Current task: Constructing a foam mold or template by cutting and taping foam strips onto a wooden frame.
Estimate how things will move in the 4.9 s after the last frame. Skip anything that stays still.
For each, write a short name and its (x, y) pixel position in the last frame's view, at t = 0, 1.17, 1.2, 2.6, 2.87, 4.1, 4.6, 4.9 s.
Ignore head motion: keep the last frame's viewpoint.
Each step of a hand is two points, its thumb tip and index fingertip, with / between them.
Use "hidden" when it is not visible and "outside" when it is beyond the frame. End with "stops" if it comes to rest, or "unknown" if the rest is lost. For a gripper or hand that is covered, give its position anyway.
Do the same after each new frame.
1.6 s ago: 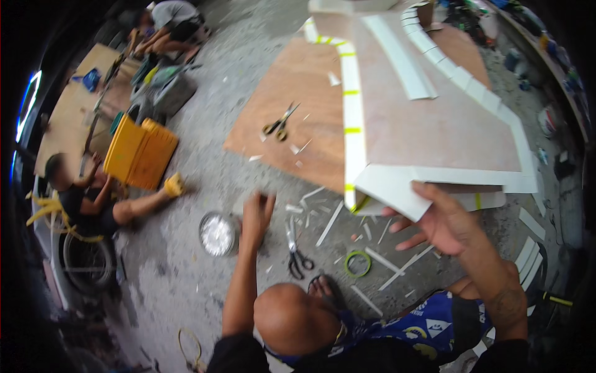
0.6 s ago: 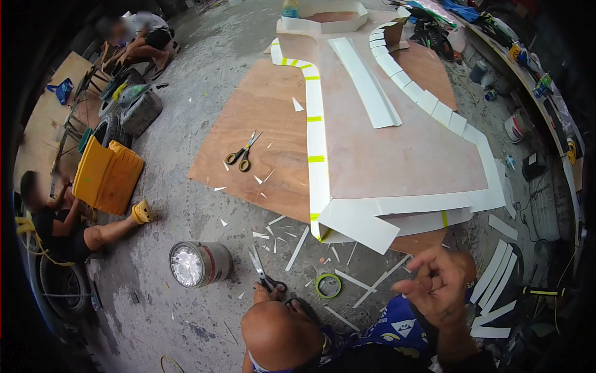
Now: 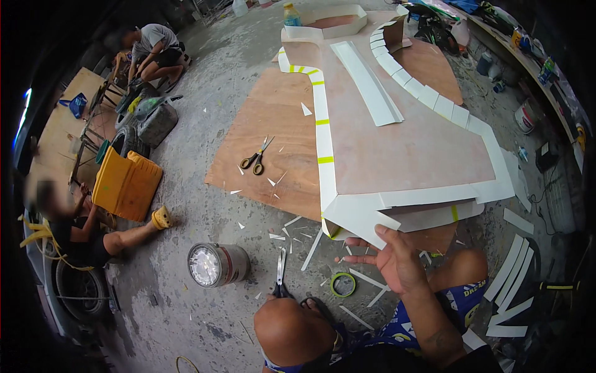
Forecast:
large black-handled scissors: (280, 278) (251, 250) (251, 250) (284, 228) (291, 222) (293, 222) (295, 219) (297, 219)
left hand: (285, 295)/(278, 294) (231, 278)/(247, 260) (229, 277)/(247, 261) (245, 244)/(261, 247) (254, 236)/(265, 240) (252, 231)/(268, 235) stops
right hand: (381, 226)/(362, 218) (372, 228)/(358, 223) (373, 228)/(360, 223) (358, 233)/(355, 231) (353, 235)/(352, 230) (348, 235)/(343, 228) stops

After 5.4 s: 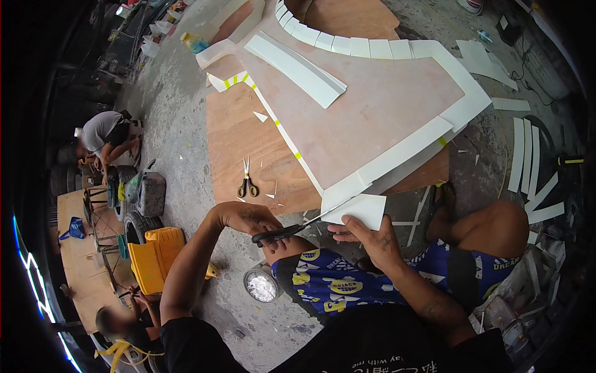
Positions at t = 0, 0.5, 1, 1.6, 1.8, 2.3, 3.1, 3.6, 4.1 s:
large black-handled scissors: (300, 227) (299, 228) (299, 228) (298, 227) (299, 226) (301, 225) (309, 218) (255, 205) (258, 165)
white foam end piece: (361, 211) (360, 211) (359, 211) (358, 210) (358, 210) (357, 208) (356, 210) (359, 248) (289, 193)
left hand: (273, 248)/(286, 243) (272, 248)/(284, 243) (270, 246)/(281, 243) (270, 245)/(279, 244) (271, 245)/(279, 244) (275, 240)/(286, 240) (284, 237)/(288, 237) (266, 229)/(268, 227) (261, 186)/(260, 184)
right hand: (346, 218)/(343, 211) (346, 219)/(342, 211) (346, 218)/(340, 214) (345, 218)/(340, 213) (345, 218)/(340, 212) (345, 217)/(340, 212) (345, 219)/(340, 219) (353, 260)/(355, 257) (299, 217)/(301, 222)

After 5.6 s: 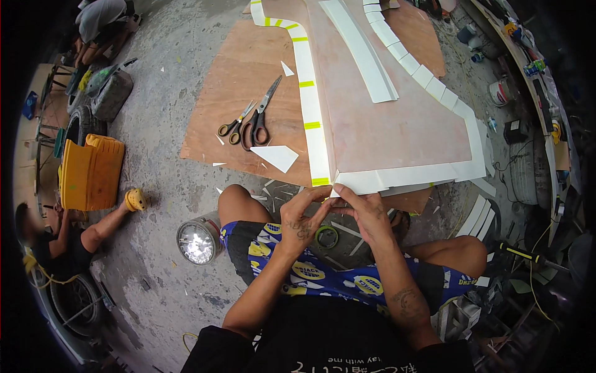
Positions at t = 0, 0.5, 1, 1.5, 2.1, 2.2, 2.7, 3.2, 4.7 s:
neon yellow tape roll: (327, 237) (327, 237) (327, 237) (327, 237) (327, 237) (327, 237) (327, 237) (327, 237) (330, 252)
left hand: (331, 201)/(330, 187) (332, 202)/(330, 189) (331, 201)/(330, 189) (329, 201)/(328, 188) (329, 201)/(328, 189) (329, 201)/(328, 189) (331, 200)/(330, 189) (330, 200)/(329, 188) (326, 244)/(322, 239)
right hand: (342, 186)/(340, 178) (337, 186)/(337, 178) (391, 182)/(376, 187) (382, 181)/(376, 182) (372, 173)/(374, 168) (372, 173)/(373, 168) (373, 172)/(371, 168) (350, 190)/(343, 189) (349, 276)/(353, 247)

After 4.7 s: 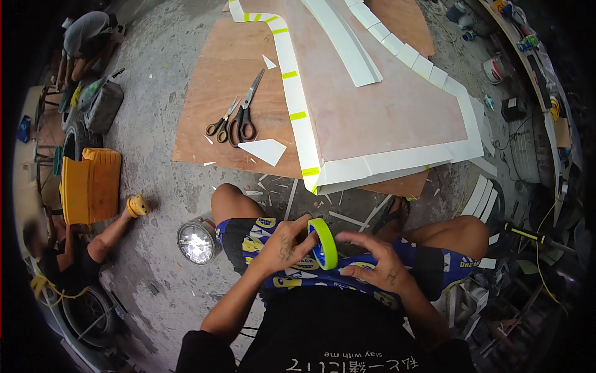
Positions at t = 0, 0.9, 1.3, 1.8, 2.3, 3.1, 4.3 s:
neon yellow tape roll: (322, 243) (335, 244) (346, 240) (347, 252) (345, 259) (341, 261) (350, 243)
short piece of neon yellow tape: hidden hidden hidden hidden hidden (328, 230) (365, 201)
left hand: (319, 236)/(315, 231) (303, 229)/(308, 216) (320, 252)/(319, 235) (307, 250)/(308, 233) (324, 262)/(326, 253) (313, 214)/(312, 207) (224, 135)/(216, 133)
right hand: (343, 268)/(345, 237) (340, 275)/(336, 264) (345, 268)/(339, 256) (355, 264)/(358, 247) (353, 239)/(352, 229) (337, 251)/(328, 244) (358, 247)/(359, 202)

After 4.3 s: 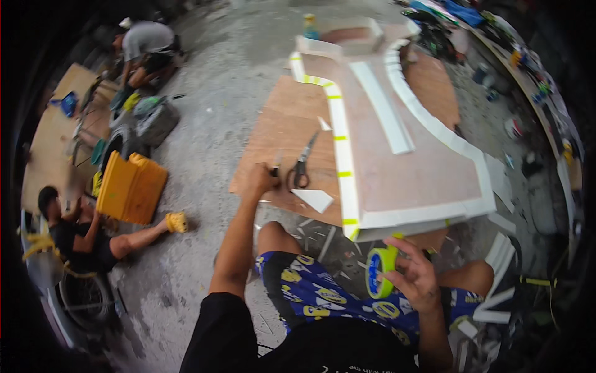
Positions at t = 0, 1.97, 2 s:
small yellow-and-black scissors: (276, 171) (279, 155) (271, 164)
neon yellow tape roll: (380, 272) (411, 166) (411, 166)
short piece of neon yellow tape: (395, 239) (401, 196) (400, 207)
left hand: (277, 180)/(270, 177) (298, 165)/(297, 161) (310, 171)/(311, 167)
right hand: (386, 274)/(390, 240) (406, 206)/(396, 178) (400, 222)/(395, 189)

